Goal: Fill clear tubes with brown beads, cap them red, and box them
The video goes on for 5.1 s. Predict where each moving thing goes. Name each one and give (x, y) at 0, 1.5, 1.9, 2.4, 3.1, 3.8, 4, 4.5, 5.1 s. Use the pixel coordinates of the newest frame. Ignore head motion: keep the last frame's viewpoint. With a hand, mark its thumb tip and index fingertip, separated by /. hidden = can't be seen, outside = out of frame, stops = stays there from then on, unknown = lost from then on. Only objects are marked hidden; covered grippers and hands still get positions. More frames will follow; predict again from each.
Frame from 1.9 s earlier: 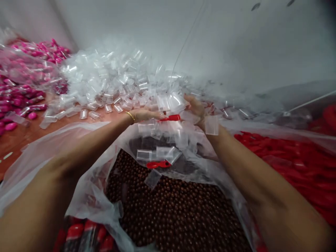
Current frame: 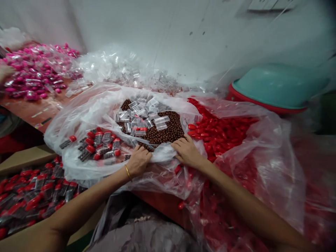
large translucent white plastic bag: (136, 143) (136, 150) (134, 149) (132, 143) (132, 143) (136, 141) (133, 136) (132, 137) (132, 139)
left hand: (152, 161)/(149, 158) (146, 163)/(148, 163) (145, 159)/(145, 159) (147, 133)/(149, 135) (141, 160)/(141, 151) (124, 169)/(124, 174) (128, 137)/(132, 139) (138, 152)/(142, 143) (137, 159)/(143, 160)
right hand: (173, 153)/(171, 146) (165, 163)/(163, 158) (156, 156)/(157, 155) (165, 140)/(160, 133) (161, 146)/(159, 149) (145, 171)/(140, 167) (156, 144)/(148, 136) (155, 143)/(154, 145) (153, 165)/(155, 169)

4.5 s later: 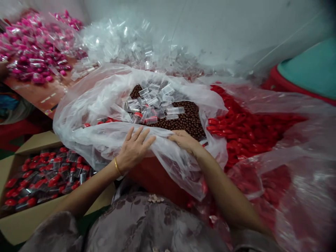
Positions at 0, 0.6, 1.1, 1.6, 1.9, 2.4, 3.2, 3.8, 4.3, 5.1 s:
large translucent white plastic bag: (142, 130) (143, 132) (144, 130) (143, 130) (142, 134) (141, 133) (140, 138) (132, 140) stops
clear plastic tube: hidden hidden hidden hidden hidden hidden hidden (153, 118) (143, 123) (164, 125)
red cap: hidden hidden hidden hidden hidden hidden (153, 118) (158, 119) (151, 117) (198, 121)
left hand: (149, 149)/(154, 139) (149, 159)/(156, 160) (152, 158)/(155, 160) (147, 158)/(153, 146) (140, 184)/(140, 182) (147, 168)/(150, 166) (152, 129)/(148, 129) (156, 118)/(156, 123) (144, 123)/(145, 124) (169, 124)/(167, 125)
right hand: (168, 139)/(167, 141) (166, 165)/(167, 169) (175, 140)/(169, 134) (166, 165)/(170, 173) (166, 158)/(162, 153) (172, 137)/(170, 139) (161, 151)/(157, 150) (154, 122)/(160, 120) (153, 119)/(155, 114) (197, 122)/(194, 121)

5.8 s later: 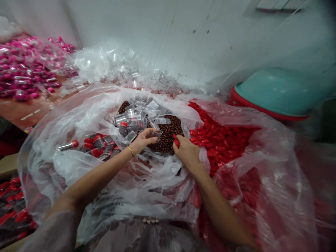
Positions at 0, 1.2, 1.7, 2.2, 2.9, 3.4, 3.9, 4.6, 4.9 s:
clear plastic tube: (155, 134) (153, 148) (157, 157) (162, 175) (80, 140) hidden hidden hidden hidden
red cap: (176, 141) (159, 143) (162, 154) (167, 174) (87, 140) hidden hidden hidden hidden
clear plastic tube: hidden hidden hidden hidden hidden (143, 128) (155, 133) (162, 140) (159, 147)
red cap: hidden hidden hidden hidden hidden (209, 136) (205, 142) (175, 141) (164, 141)
left hand: (159, 139)/(158, 133) (159, 151)/(159, 146) (168, 164)/(162, 162) (163, 179)/(160, 175) (95, 141)/(89, 136) (144, 138)/(144, 138) (158, 133)/(156, 135) (164, 145)/(165, 138) (165, 152)/(164, 147)
right hand: (175, 142)/(175, 139) (162, 146)/(157, 138) (168, 157)/(162, 152) (164, 149)/(154, 142) (194, 141)/(194, 138) (210, 138)/(207, 133) (203, 141)/(201, 140) unknown

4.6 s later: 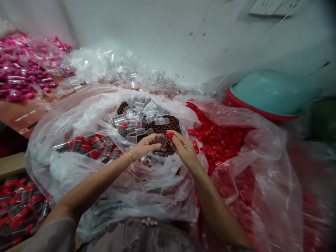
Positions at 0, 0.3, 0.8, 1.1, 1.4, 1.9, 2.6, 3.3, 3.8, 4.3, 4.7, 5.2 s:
clear plastic tube: (162, 140) (158, 147) (160, 159) (165, 169) (162, 175) (84, 149) stops
red cap: (174, 141) (163, 141) (165, 155) (172, 168) (134, 158) (90, 146) (94, 146) stops
clear plastic tube: hidden (151, 134) (151, 134) (151, 134) (151, 134) (151, 134) (151, 132) (155, 130) (157, 133) (161, 151) (158, 152) (158, 155)
red cap: hidden hidden hidden hidden hidden (196, 149) (194, 145) (181, 145) (175, 145) (167, 145) (162, 147) (163, 151)
left hand: (164, 145)/(164, 139) (165, 152)/(163, 147) (169, 168)/(163, 161) (168, 174)/(165, 169) (162, 178)/(160, 174) (97, 147)/(90, 147) (157, 132)/(152, 137) (161, 129)/(158, 132) (162, 138)/(161, 132) (167, 158)/(164, 157) (165, 157)/(162, 157) (168, 158)/(165, 159)

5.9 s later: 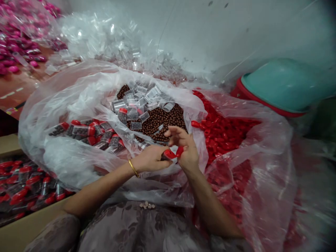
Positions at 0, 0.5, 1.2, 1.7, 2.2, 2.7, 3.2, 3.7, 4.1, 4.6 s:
clear plastic tube: (164, 157) (134, 144) (97, 130) (82, 135) stops
red cap: (170, 154) hidden hidden (93, 133) stops
clear plastic tube: hidden (145, 116) (145, 116) (144, 116) (154, 127) (163, 128) (152, 123) (161, 115) (166, 132) (164, 141)
red cap: hidden hidden (196, 123) (222, 132) (205, 136) (170, 134) (174, 131) (175, 128) (172, 127) (171, 138)
left hand: (170, 163)/(166, 162) (165, 166)/(169, 159) (104, 130)/(105, 122) (140, 129)/(142, 124) (152, 130)/(154, 126) (165, 129)/(162, 133) (159, 120)/(156, 122) (165, 121)/(164, 116) (171, 138)/(169, 135) (173, 144)/(170, 144)
right hand: (186, 135)/(167, 129) (159, 148)/(152, 135) (196, 125)/(197, 121) (216, 130)/(224, 128) (197, 133)/(201, 131) (163, 134)/(165, 139) (169, 128)/(165, 129) (177, 126)/(172, 127) (175, 128)/(167, 123) (173, 144)/(169, 131)

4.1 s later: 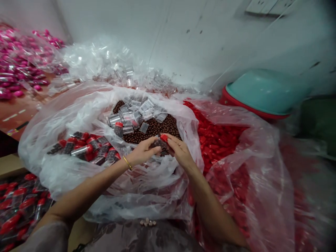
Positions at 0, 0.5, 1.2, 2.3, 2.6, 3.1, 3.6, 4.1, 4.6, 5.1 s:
clear plastic tube: (159, 143) (158, 153) (164, 173) hidden hidden hidden hidden hidden hidden hidden
red cap: (164, 138) (164, 149) (169, 171) hidden hidden hidden hidden hidden hidden hidden
clear plastic tube: (144, 127) (144, 127) (144, 127) (144, 127) (145, 127) (149, 133) (149, 135) (154, 126) (152, 127) (158, 142)
red cap: hidden hidden hidden hidden (192, 144) (183, 146) (183, 145) (183, 145) (183, 147) (165, 135)
left hand: (164, 149)/(163, 146) (166, 155)/(164, 155) (173, 178)/(166, 180) (128, 135)/(127, 135) (141, 130)/(142, 130) (145, 134)/(142, 134) (150, 132)/(148, 136) (158, 127)/(157, 124) (157, 134)/(153, 127) (165, 148)/(161, 143)
right hand: (167, 139)/(160, 135) (167, 155)/(162, 142) (167, 148)/(152, 141) (212, 143)/(216, 142) (191, 146)/(189, 145) (183, 147)/(180, 146) (183, 147)/(180, 145) (183, 147)/(180, 145) (185, 144)/(178, 142) (168, 137)/(163, 133)

